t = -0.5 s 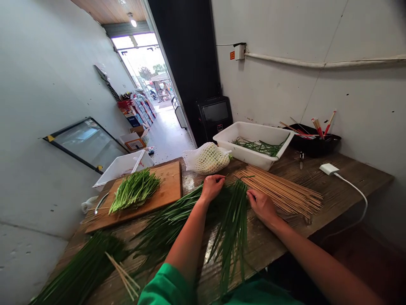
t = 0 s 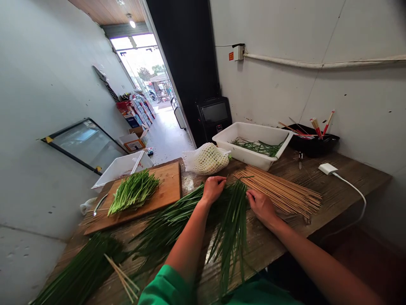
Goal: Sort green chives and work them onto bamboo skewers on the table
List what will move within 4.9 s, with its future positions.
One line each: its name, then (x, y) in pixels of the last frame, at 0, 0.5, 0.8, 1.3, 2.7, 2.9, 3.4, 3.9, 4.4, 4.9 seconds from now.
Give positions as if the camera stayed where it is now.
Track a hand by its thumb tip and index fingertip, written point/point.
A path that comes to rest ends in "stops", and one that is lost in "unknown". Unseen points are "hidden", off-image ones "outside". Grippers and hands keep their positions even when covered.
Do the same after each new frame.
bunch of green chives on a bamboo skewer: (234, 219) (235, 215) (238, 207) (254, 205) (246, 208) (247, 208) (247, 209) (250, 208) (271, 200) (250, 223)
left hand: (225, 181)/(228, 179) (218, 190)/(221, 189) (195, 198)/(197, 197) (211, 187)/(211, 187) (238, 173)/(240, 172) (239, 174)/(241, 172) (240, 174)/(243, 172) (250, 180)/(253, 178) (262, 224)/(264, 212) (211, 190)/(214, 188)
right hand: (248, 193)/(244, 197) (251, 190)/(247, 191) (258, 186)/(255, 185) (276, 189)/(272, 189) (269, 195)/(263, 193) (270, 196)/(262, 193) (269, 196)/(263, 194) (270, 194)/(265, 192) (306, 193)/(302, 189) (279, 206)/(274, 204)

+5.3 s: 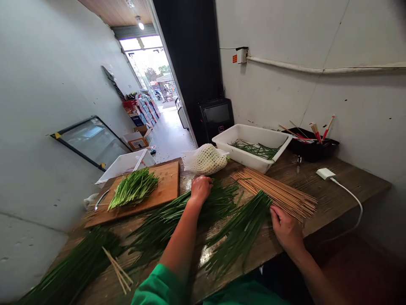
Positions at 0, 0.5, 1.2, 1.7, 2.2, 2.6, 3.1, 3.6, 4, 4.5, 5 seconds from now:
left hand: (212, 185)/(212, 185) (232, 182)/(234, 181) (239, 183)/(241, 182) (239, 183)/(241, 182) (239, 184)/(242, 182) (247, 191)/(252, 189) (212, 189)/(212, 187) (213, 191)/(214, 189) (214, 185)/(215, 185) (234, 184)/(236, 182) (239, 184)/(241, 182)
right hand: (272, 210)/(268, 208) (266, 207)/(259, 203) (265, 207)/(257, 203) (265, 207)/(258, 203) (265, 207)/(259, 204) (265, 206)/(260, 204) (267, 208)/(263, 204) (267, 209)/(263, 204) (266, 209)/(263, 205) (264, 206)/(259, 203) (263, 206)/(257, 204)

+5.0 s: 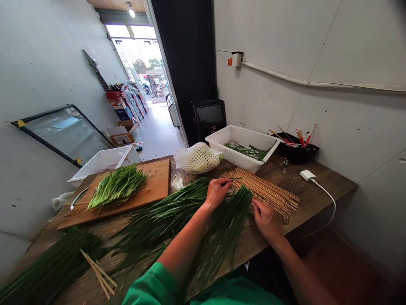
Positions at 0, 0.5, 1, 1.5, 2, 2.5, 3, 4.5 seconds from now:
left hand: (231, 183)/(233, 181) (228, 189)/(236, 186) (233, 195)/(228, 197) (216, 185)/(218, 186) (212, 189)/(212, 189) (219, 187)/(219, 189) (223, 186)/(225, 186) (230, 182)/(235, 181)
right hand: (253, 203)/(248, 202) (256, 204)/(251, 202) (261, 210)/(257, 205) (261, 211)/(258, 205) (260, 210)/(257, 205) (260, 209)/(256, 205) (256, 205)/(252, 203) (253, 203)/(248, 200)

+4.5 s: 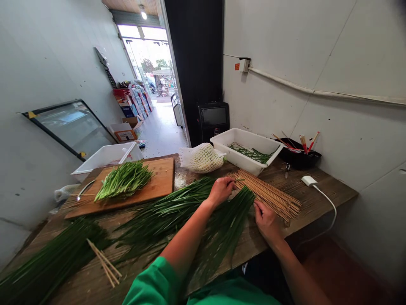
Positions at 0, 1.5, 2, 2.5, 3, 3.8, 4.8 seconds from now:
left hand: (234, 182)/(238, 183) (236, 189)/(242, 188) (211, 185)/(212, 185) (212, 188)/(212, 187) (215, 177)/(216, 179) (235, 185)/(238, 188) (234, 184)/(236, 188)

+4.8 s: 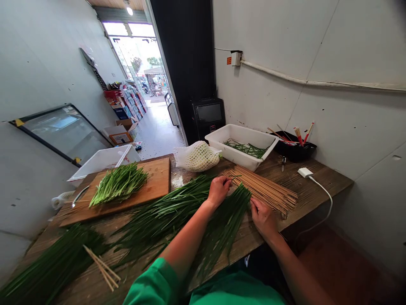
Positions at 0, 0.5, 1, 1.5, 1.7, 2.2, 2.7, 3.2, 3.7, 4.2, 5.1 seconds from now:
left hand: (230, 181)/(233, 184) (236, 187)/(240, 188) (210, 190)/(214, 189) (210, 180)/(213, 179) (206, 185)/(209, 185) (210, 184)/(212, 184) (218, 180)/(220, 179) (230, 180)/(232, 178) (232, 181)/(234, 179) stops

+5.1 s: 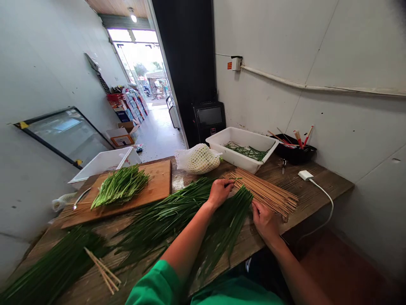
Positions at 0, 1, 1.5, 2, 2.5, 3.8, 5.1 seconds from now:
left hand: (233, 185)/(236, 183) (204, 189)/(206, 187) (207, 186)/(208, 185) (229, 184)/(232, 182) (231, 185)/(235, 185) (205, 191)/(206, 189) (215, 189)/(217, 188)

